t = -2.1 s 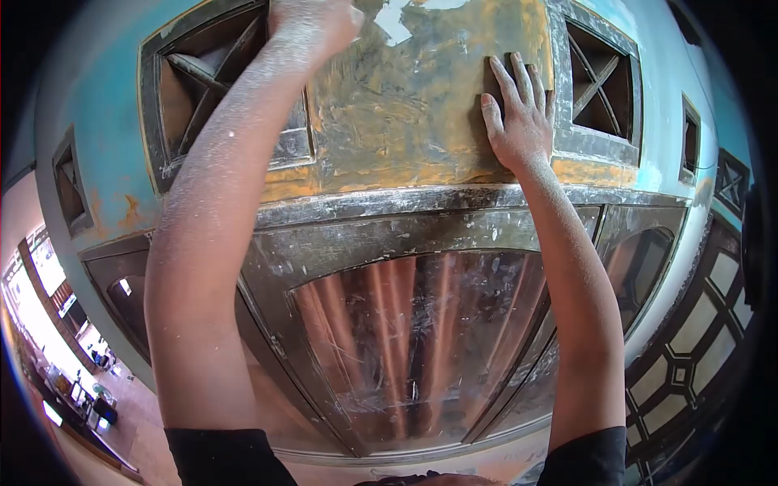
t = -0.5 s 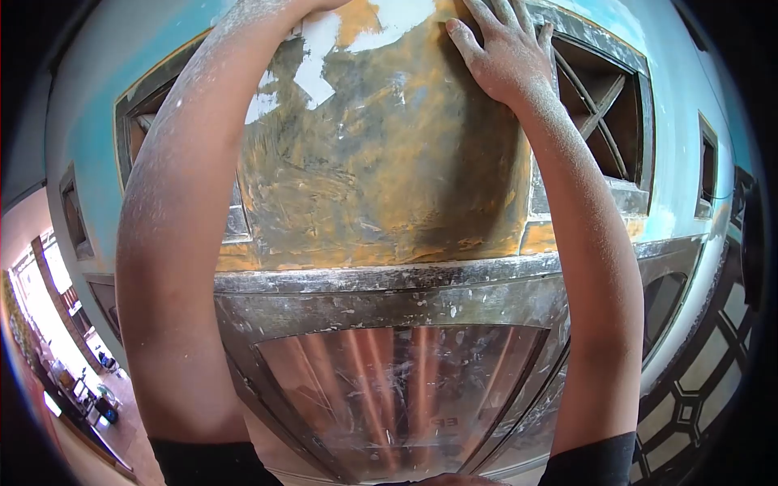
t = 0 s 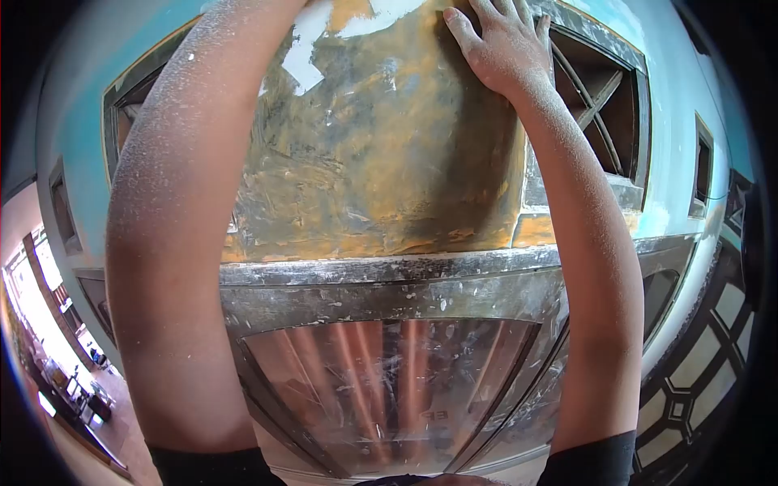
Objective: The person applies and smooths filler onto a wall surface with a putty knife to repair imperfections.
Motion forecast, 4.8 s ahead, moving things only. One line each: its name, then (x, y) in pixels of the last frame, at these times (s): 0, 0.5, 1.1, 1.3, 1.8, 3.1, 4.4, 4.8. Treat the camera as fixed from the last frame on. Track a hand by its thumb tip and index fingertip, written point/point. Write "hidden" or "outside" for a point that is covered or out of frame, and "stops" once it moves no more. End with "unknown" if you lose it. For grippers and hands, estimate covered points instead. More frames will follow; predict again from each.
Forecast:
putty knife with yellow handle: hidden hidden (339, 243) (360, 272) (372, 271) (370, 142) (404, 100) (412, 77)

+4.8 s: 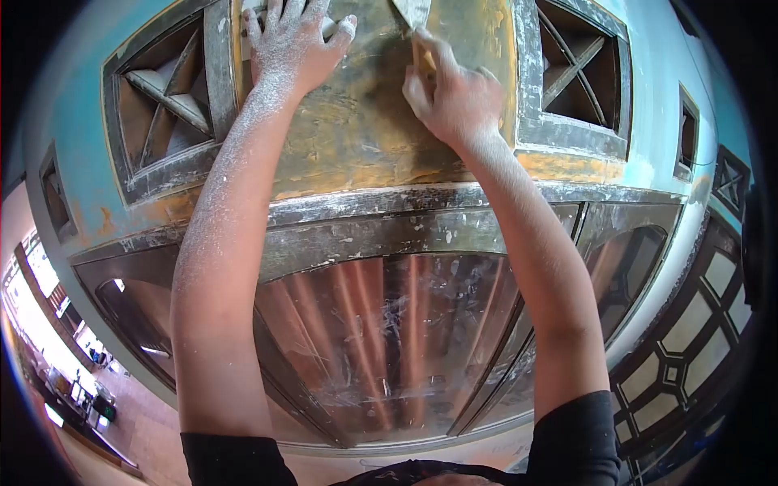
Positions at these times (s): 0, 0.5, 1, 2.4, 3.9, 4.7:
putty knife with yellow handle: (418, 29) (433, 26) (434, 22) (345, 9) hidden (439, 17)
left hand: (338, 23)/outside (339, 26)/outside (337, 62)/(325, 15) (321, 72)/(278, 32) (326, 117)/(297, 63) (322, 120)/(298, 67)
right hand: (411, 68)/(420, 34) (427, 62)/(441, 34) (431, 58)/(442, 32) (350, 28)/outside outside (428, 48)/(449, 27)

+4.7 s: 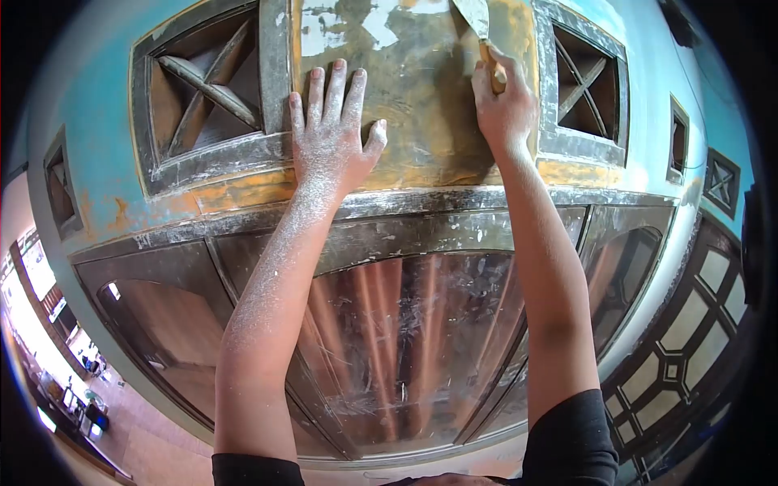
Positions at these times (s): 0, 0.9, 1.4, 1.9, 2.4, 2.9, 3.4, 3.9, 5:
putty knife with yellow handle: (484, 41) (482, 98) (492, 86) (513, 14) (517, 4) outside hidden hidden (508, 16)
left hand: (376, 122)/(360, 70) (373, 156)/(377, 104) (415, 58)/(421, 12) (466, 30)/outside unknown
right hand: (474, 67)/(490, 50) (475, 136)/(492, 113) (485, 118)/(500, 97) (507, 7)/outside (513, 10)/outside outside outside outside (502, 19)/(513, 6)

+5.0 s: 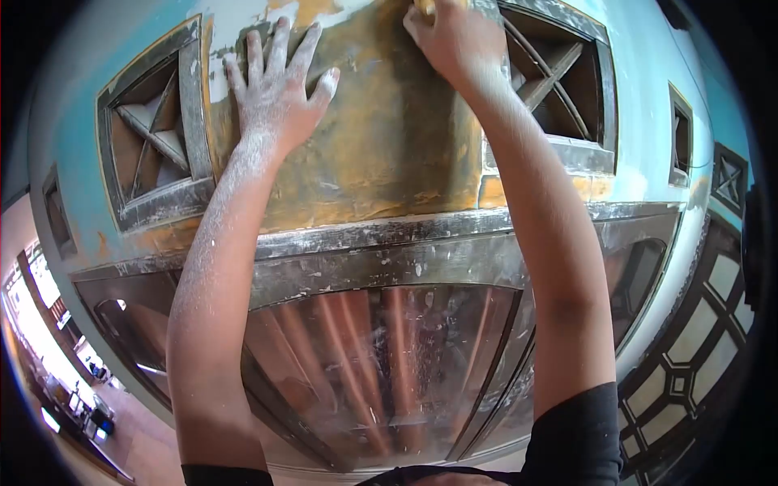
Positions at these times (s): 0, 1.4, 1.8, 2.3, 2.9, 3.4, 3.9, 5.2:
putty knife with yellow handle: (425, 6) hidden (420, 32) (454, 29) (392, 146) (284, 186) (227, 155) (227, 110)
right hand: (414, 12)/outside (450, 20)/outside (425, 61)/(434, 36) (438, 54)/(452, 33) (379, 199)/(398, 157) (295, 251)/(309, 192) (373, 97)/(370, 47) (387, 109)/(385, 65)

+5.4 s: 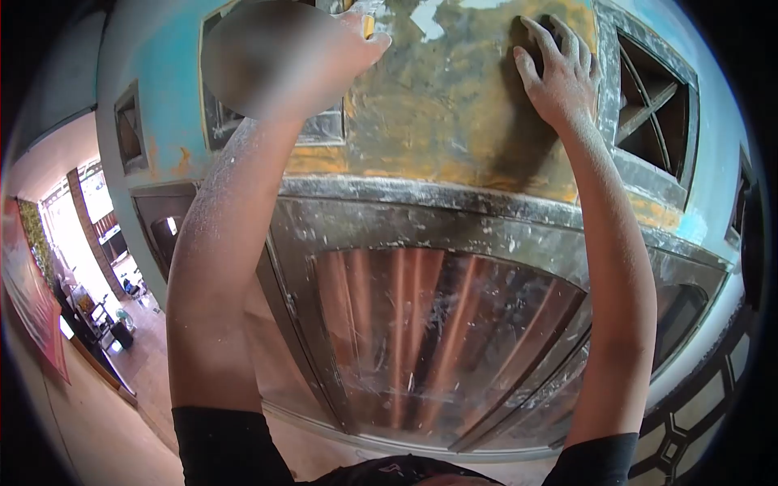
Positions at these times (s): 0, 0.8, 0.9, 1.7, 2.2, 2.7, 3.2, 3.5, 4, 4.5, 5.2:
putty knife with yellow handle: (368, 18) (377, 21) (378, 22) (379, 82) (379, 122) (382, 95) (357, 70) (364, 72) (353, 108) (359, 208) (361, 168)
left hand: (382, 39)/(363, 8) (390, 22)/outside (387, 28)/(374, 3) (387, 18)/outside (380, 164)/(370, 109) (381, 129)/(373, 78) (361, 110)/(350, 63) (365, 107)/(357, 63) (362, 146)/(352, 101) (360, 240)/(349, 197) (364, 208)/(353, 163)
right hand: (517, 52)/(521, 17) (529, 66)/(543, 31) (524, 62)/(537, 25) (528, 64)/(539, 28) (539, 73)/(551, 40) (535, 76)/(547, 41) unknown

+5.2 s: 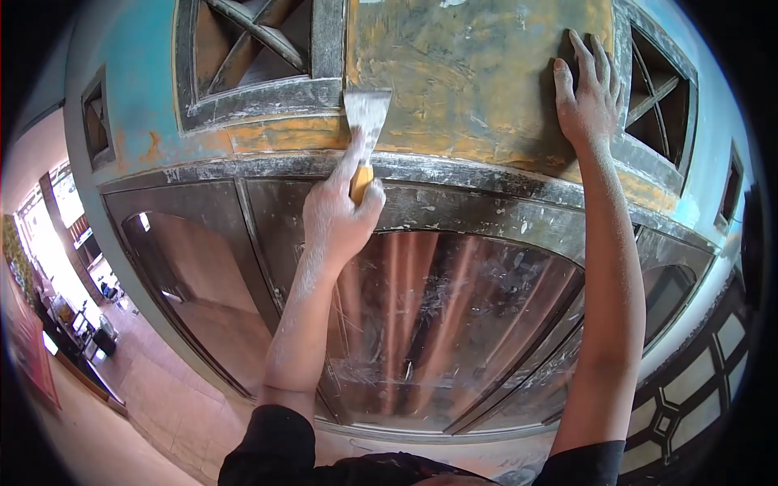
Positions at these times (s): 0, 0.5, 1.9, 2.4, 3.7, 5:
putty knife with yellow handle: (365, 142) (298, 148) (291, 119) (296, 132) (383, 69) (381, 14)
left hand: (369, 188)/(355, 136) (299, 185)/(284, 139) (258, 133)/(280, 112) (280, 160)/(283, 132) (371, 113)/(373, 61) (385, 54)/(373, 13)

